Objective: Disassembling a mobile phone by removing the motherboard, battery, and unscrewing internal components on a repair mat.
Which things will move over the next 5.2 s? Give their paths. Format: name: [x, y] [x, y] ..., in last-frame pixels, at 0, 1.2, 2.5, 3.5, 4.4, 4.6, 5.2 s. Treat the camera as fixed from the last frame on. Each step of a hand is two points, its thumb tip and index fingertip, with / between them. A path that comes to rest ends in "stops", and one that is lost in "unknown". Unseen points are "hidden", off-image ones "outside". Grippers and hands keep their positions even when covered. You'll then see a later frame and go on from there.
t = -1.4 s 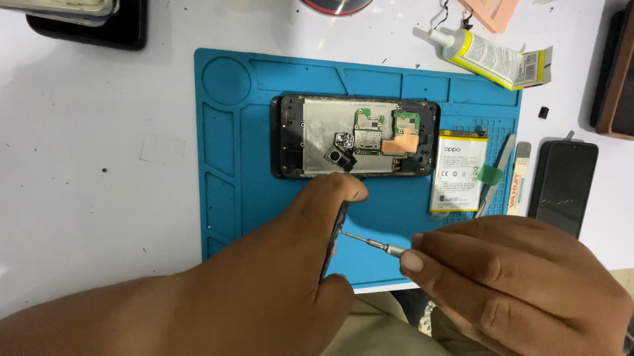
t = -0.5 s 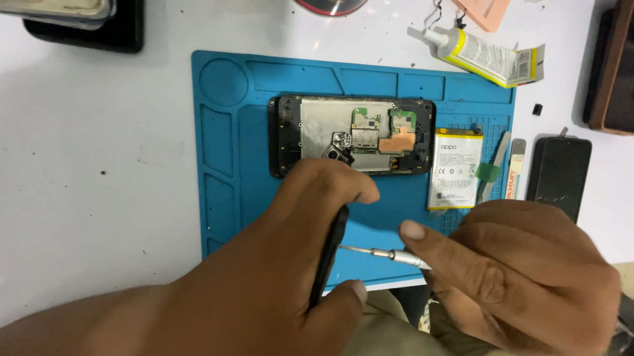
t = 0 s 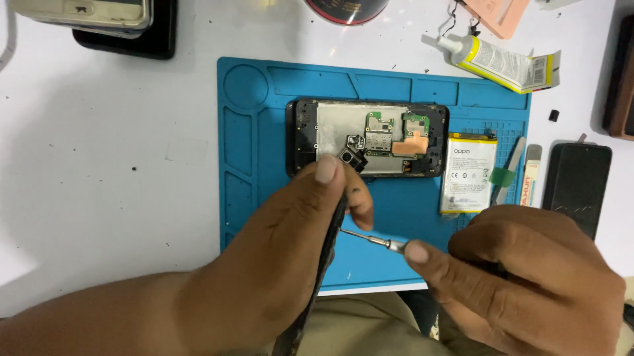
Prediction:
silver precision screwdriver with red cap: [398, 246] [399, 279] [376, 281] [374, 267] [399, 268] [454, 272] [459, 256]
phone frame with orange flex cables: [317, 277] [309, 307] [306, 310] [306, 308] [310, 303] [282, 316] [272, 321]
left hand: [325, 161]/[365, 220] [342, 170]/[329, 258] [348, 180]/[318, 255] [346, 170]/[320, 247] [381, 171]/[353, 261] [373, 171]/[323, 279] [365, 174]/[316, 295]
right hand: [415, 265]/[411, 246] [423, 294]/[397, 253] [401, 285]/[390, 271] [405, 306]/[381, 249] [448, 348]/[411, 271] [484, 309]/[470, 268] [493, 267]/[461, 227]

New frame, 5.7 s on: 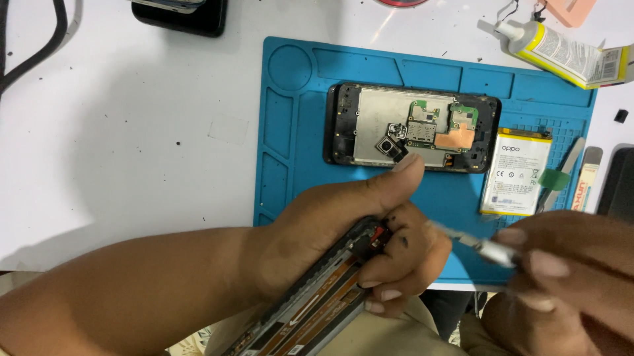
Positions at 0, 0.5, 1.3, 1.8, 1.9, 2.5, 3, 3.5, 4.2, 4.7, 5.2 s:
silver precision screwdriver with red cap: [503, 256] [599, 104] outside outside outside [606, 312] [629, 307] [623, 321] [632, 331] outside outside
phone frame with orange flex cables: [317, 299] [347, 286] [379, 299] [416, 309] [416, 308] [410, 306] [414, 306] [413, 311] [424, 323] [416, 320] [434, 344]
left hand: [415, 159]/[360, 279] [392, 113]/[373, 240] [399, 240]/[394, 213] [459, 260]/[486, 181] [457, 258]/[488, 180] [445, 257]/[494, 194] [433, 264]/[500, 197] [439, 277]/[503, 205] [460, 277]/[500, 210] [453, 277]/[506, 211] [483, 316]/[524, 221]
right hand: [536, 284]/[529, 239] [615, 123]/[616, 89] outside [604, 305]/[544, 251] [583, 305]/[535, 252] [521, 308]/[565, 250] [550, 292]/[492, 255] [540, 299]/[509, 266] [546, 312]/[548, 271] [581, 314]/[495, 281] outside

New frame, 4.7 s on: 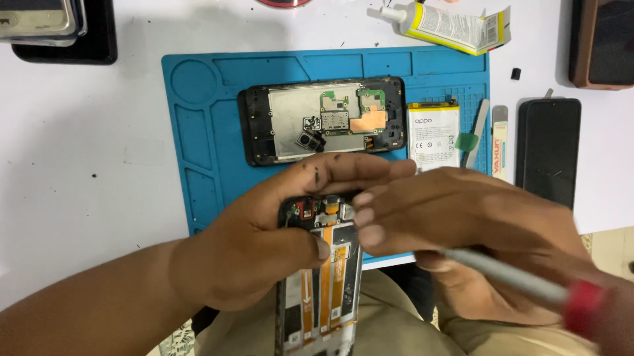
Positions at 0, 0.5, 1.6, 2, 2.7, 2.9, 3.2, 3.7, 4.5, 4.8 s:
silver precision screwdriver with red cap: [490, 267] [507, 203] [396, 157] [352, 183] [395, 192] [338, 273] [339, 243] [325, 247] [308, 254] [287, 265]
phone frame with orange flex cables: [319, 289] [298, 302] [373, 223] [350, 235] [343, 223] [331, 213] [329, 206] [323, 204] [311, 206] [311, 201]
left hand: [342, 241]/[391, 172] [306, 263]/[386, 176] [320, 173]/[334, 143] [276, 266]/[288, 200] [269, 261]/[286, 193] [272, 258]/[281, 198] [269, 256]/[303, 170] [265, 243]/[291, 188] [263, 234]/[283, 194] [267, 238]/[283, 199]
right hand: [442, 248]/[386, 238] [603, 202]/[546, 192] [375, 179]/[375, 152] [334, 206]/[323, 193] [376, 200]/[353, 175] [335, 274]/[342, 255] [360, 231]/[313, 223] [315, 251]/[309, 233] [296, 267]/[298, 240] [287, 283]/[279, 287]

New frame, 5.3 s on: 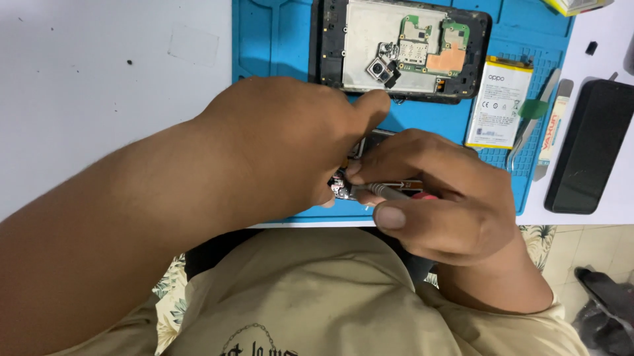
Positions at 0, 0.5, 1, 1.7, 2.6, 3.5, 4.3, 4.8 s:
silver precision screwdriver with red cap: [386, 192] [392, 192] [437, 207] [568, 129] [534, 196] [531, 136] [517, 169] [461, 146]
phone frame with orange flex cables: [376, 144] [376, 146] [362, 180] [411, 171] [417, 173] [407, 191] [440, 192] [416, 175]
left hand: [314, 182]/[346, 137] [314, 188]/[349, 131] [321, 201]/[344, 135] [333, 206]/[344, 120] [349, 202]/[359, 136] [426, 161]/[409, 146] [396, 41]/[381, 27] [377, 76]/[383, 51]
right hand: [382, 211]/[381, 217] [380, 204]/[389, 212] [413, 195]/[447, 164] [508, 156]/[589, 138] [489, 189]/[484, 187] [466, 142]/[462, 118] [471, 171]/[441, 143] [433, 152]/[410, 136]

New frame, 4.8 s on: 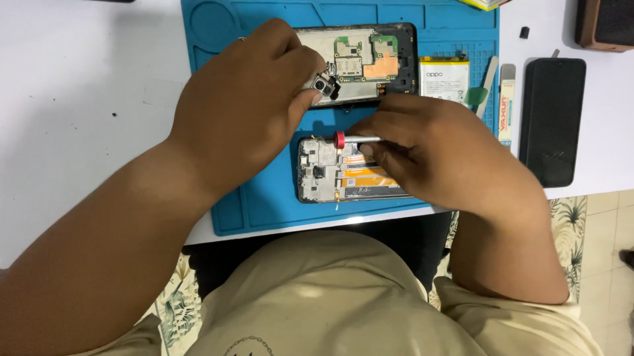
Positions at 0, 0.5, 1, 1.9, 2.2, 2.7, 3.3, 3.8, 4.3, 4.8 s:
silver precision screwdriver with red cap: [372, 139] [420, 118] [488, 80] [480, 71] stops
small black camera module: [325, 86] [325, 91] [329, 101] hidden hidden hidden [326, 99] [325, 85] [349, 131] [382, 193]
left hand: [313, 94]/[313, 73] [313, 94]/[312, 88] [310, 107]/[332, 85] [309, 86]/[313, 87] [321, 77]/[317, 69] [315, 66]/[327, 66] [329, 78]/[345, 76] [324, 70]/[337, 46] [351, 130]/[382, 141] [374, 203]/[368, 212]
right hand: [372, 149]/[350, 138] [409, 130]/[398, 108] [486, 84]/[491, 56] [499, 69]/[505, 58] [468, 87]/[476, 75] [460, 106]/[457, 90] [394, 115]/[388, 94] [382, 64]/[390, 17] [397, 44]/[404, 11] [377, 70]/[389, 24]

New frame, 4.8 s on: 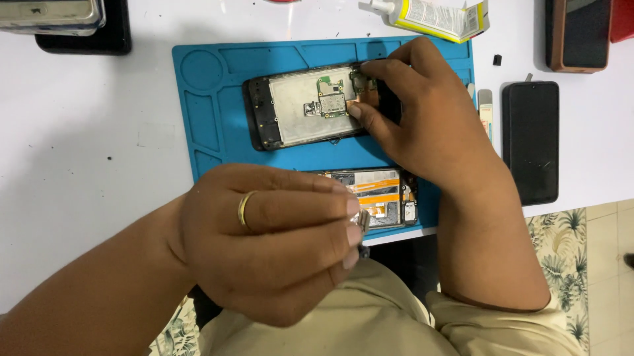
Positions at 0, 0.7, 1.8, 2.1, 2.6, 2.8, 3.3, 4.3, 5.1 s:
small black camera module: [363, 229] [344, 189] [322, 105] [319, 103] [329, 111] [370, 88] [389, 89] [404, 54] [406, 64]
green motherboard with copper foil: [347, 97] [353, 101] [334, 111] [329, 113] [320, 106] [324, 109] [315, 90] [286, 71] [281, 95]
left hand: [351, 245]/[345, 254] [301, 212]/[326, 203] [313, 112]/[316, 96] [307, 106]/[310, 89] [316, 120]/[320, 102] [307, 117]/[308, 87] [275, 118]/[305, 129] [283, 100]/[267, 46] [301, 111]/[290, 89]
right hand: [357, 107]/[364, 66] [356, 118]/[379, 82] [353, 106]/[365, 80] [356, 95]/[364, 74] [336, 111]/[341, 104] [381, 88]/[383, 81] [404, 87]/[395, 84] [418, 55]/[417, 63] [417, 60]/[419, 61]

